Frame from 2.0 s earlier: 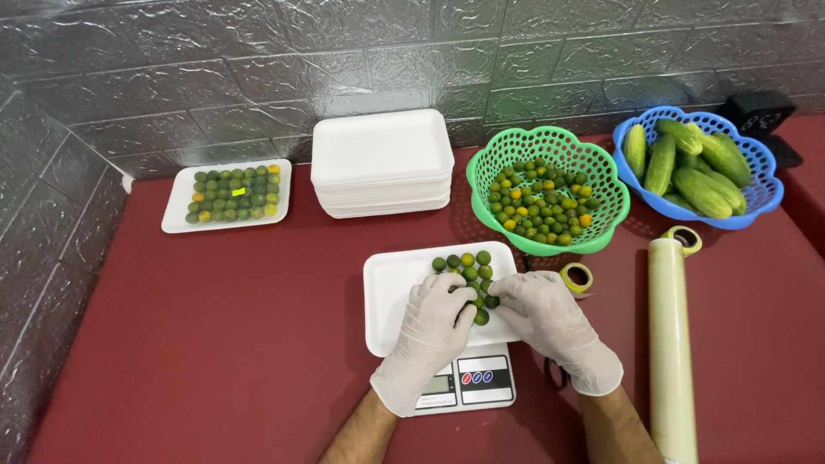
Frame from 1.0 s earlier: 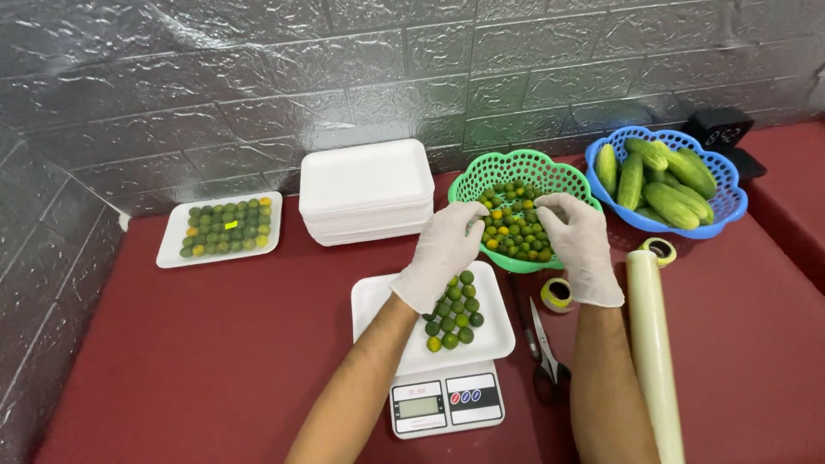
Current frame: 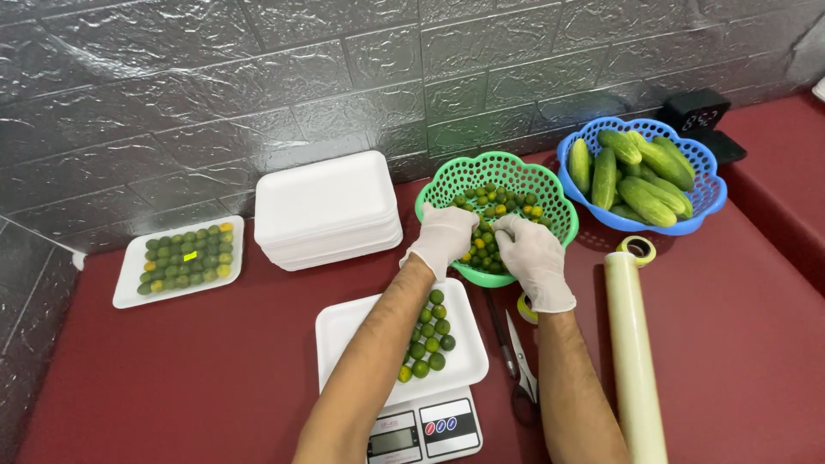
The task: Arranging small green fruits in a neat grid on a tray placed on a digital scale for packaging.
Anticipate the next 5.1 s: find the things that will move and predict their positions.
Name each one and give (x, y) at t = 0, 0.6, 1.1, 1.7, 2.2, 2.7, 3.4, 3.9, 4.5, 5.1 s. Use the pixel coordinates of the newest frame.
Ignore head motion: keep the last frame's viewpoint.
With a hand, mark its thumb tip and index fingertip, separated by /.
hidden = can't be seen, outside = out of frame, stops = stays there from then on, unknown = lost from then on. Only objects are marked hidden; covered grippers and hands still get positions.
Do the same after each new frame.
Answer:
small yellow citrus fruit: hidden hidden hidden hidden hidden hidden hidden (468, 248) (453, 329) (455, 356)
left hand: (458, 235)/(470, 238) (464, 231)/(469, 235) (461, 238)/(464, 234) (483, 235)/(488, 234) (488, 237)/(498, 237) (495, 238)/(509, 235) (504, 228)/(504, 230) (462, 247)/(462, 244) (433, 335)/(434, 317) (413, 373)/(420, 352)
right hand: (499, 234)/(493, 227) (499, 232)/(493, 224) (501, 231)/(494, 222) (512, 221)/(505, 212) (527, 222)/(521, 213) (528, 223)/(521, 213) (526, 222)/(517, 213) (467, 266)/(458, 240) (449, 347)/(444, 323) (455, 369)/(449, 354)

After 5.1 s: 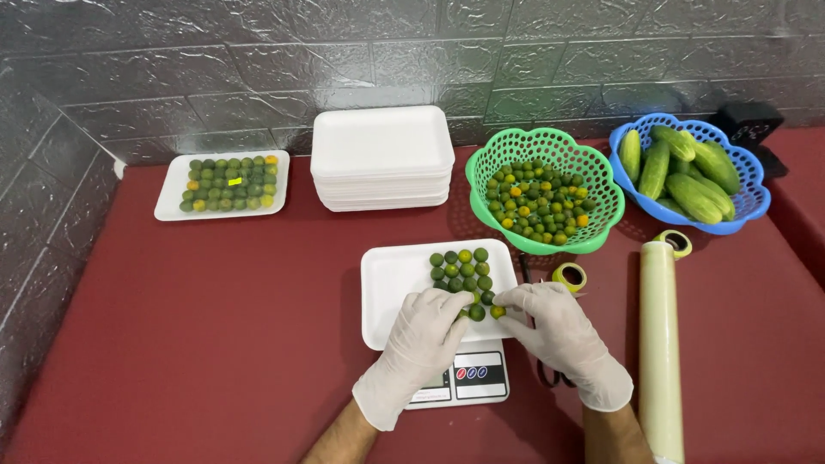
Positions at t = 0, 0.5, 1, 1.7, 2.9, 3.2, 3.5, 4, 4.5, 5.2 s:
small green citrus fruit: hidden hidden hidden hidden hidden hidden hidden hidden (499, 200) (422, 251)
left hand: (461, 317)/(470, 300) (460, 320)/(469, 302) (459, 320)/(468, 301) (454, 307)/(461, 288) (529, 200)/(533, 201) (539, 195)/(541, 198) (532, 193)/(535, 193) (539, 188)/(538, 190) (499, 208)/(495, 195) (422, 263)/(419, 249)
right hand: (500, 320)/(497, 305) (495, 324)/(494, 313) (495, 323)/(496, 310) (515, 301)/(515, 287) (549, 210)/(545, 196) (550, 212)/(544, 198) (552, 210)/(545, 198) (548, 205)/(546, 185) (499, 213)/(499, 189) (429, 262)/(423, 245)

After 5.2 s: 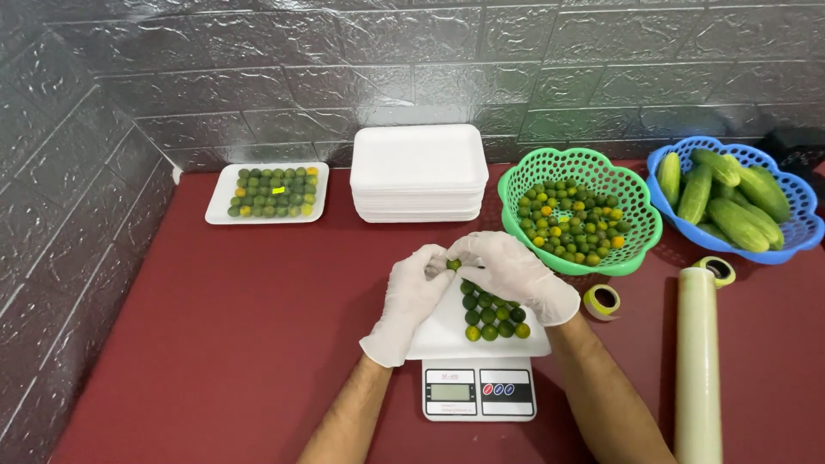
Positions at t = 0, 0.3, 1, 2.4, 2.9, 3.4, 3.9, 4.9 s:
left hand: (451, 276)/(449, 262) (448, 281)/(444, 271) (450, 282)/(446, 270) (452, 285)/(449, 269) (479, 261)/(470, 245) (560, 219)/(566, 216) (560, 238)/(570, 238) (553, 236)/(557, 245)
right hand: (459, 275)/(454, 258) (455, 276)/(449, 263) (455, 278)/(452, 265) (475, 253)/(466, 249) (592, 200)/(584, 182) (599, 220)/(597, 203) (590, 237)/(578, 229) (582, 235)/(573, 233)

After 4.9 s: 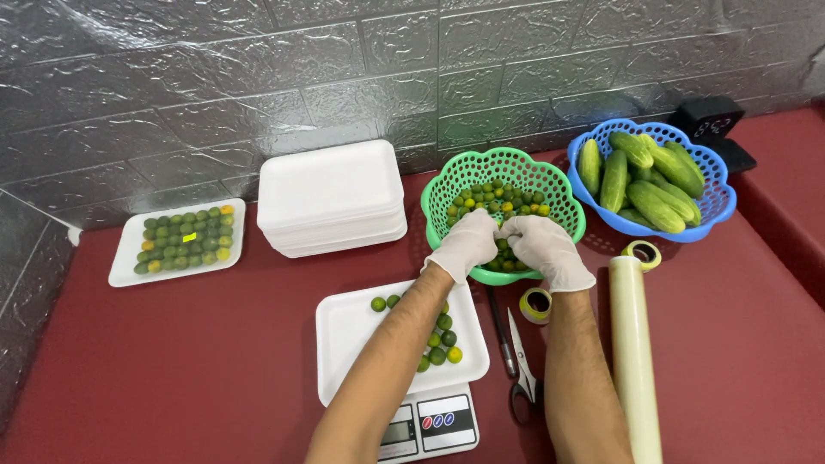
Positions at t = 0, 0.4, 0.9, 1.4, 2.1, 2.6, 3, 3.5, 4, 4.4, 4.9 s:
small green citrus fruit: hidden hidden hidden hidden (419, 256) (373, 306) (373, 317) (376, 320) stops
left hand: (482, 243)/(488, 250) (485, 246)/(489, 249) (482, 248)/(488, 252) (492, 228)/(503, 231) (417, 258)/(421, 244) (377, 314)/(376, 298) (375, 327)/(376, 313) (380, 329)/(377, 318) stops
right hand: (510, 238)/(502, 237) (511, 251)/(503, 239) (517, 233)/(510, 226) (508, 241)/(502, 224) (429, 268)/(419, 247) (383, 310)/(372, 299) (381, 322)/(373, 310) (384, 319)/(372, 304) (385, 305)/(379, 297) (400, 288)/(392, 280) (433, 262)/(421, 251)

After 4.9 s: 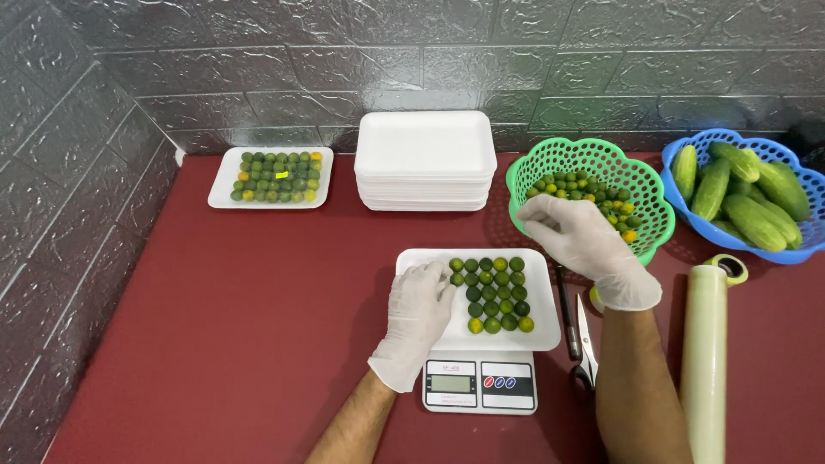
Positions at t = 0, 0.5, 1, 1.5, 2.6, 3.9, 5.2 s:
left hand: (451, 291)/(449, 278) (524, 238)/(518, 232) (563, 215)/(560, 225) (546, 328)/(576, 264) (511, 382)/(541, 304) (498, 349)/(506, 269) (507, 361)/(528, 270)
right hand: (528, 229)/(517, 217) (585, 225)/(585, 211) (574, 238)/(572, 227) (573, 236)/(567, 231) stops

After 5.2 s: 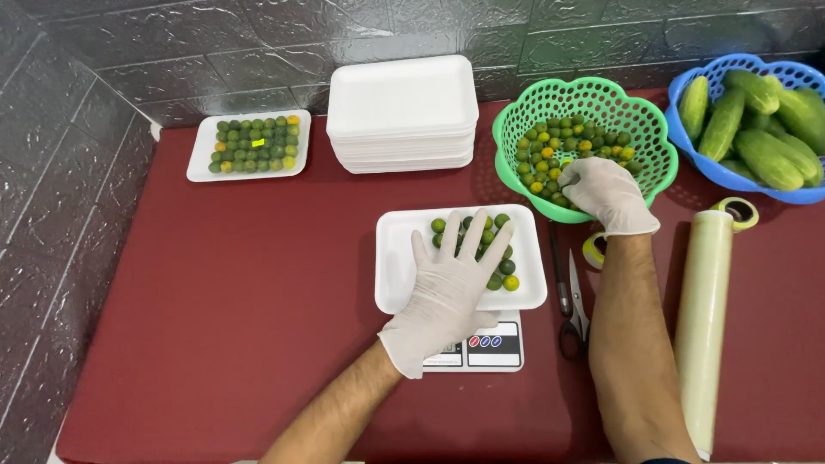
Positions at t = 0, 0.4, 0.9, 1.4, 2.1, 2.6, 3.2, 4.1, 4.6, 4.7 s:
small green citrus fruit: hidden hidden hidden hidden (512, 179) (449, 235) (440, 253) (443, 255) hidden hidden
left hand: (493, 321)/(511, 227) (509, 282)/(498, 193) (493, 245)/(480, 181) (524, 217)/(520, 172) (481, 196)/(485, 176) (440, 244)/(441, 233) (433, 266)/(431, 256) (432, 264)/(430, 252) (483, 195)/(489, 191) (514, 188)/(516, 180)
right hand: (566, 191)/(561, 184) (565, 191)/(561, 184) (565, 192)/(557, 189) (575, 196)/(564, 188) (518, 190)/(501, 169) (450, 243)/(437, 226) (442, 263)/(441, 253) (454, 246)/(454, 226) (583, 165)/(582, 156) (574, 178)/(574, 160)

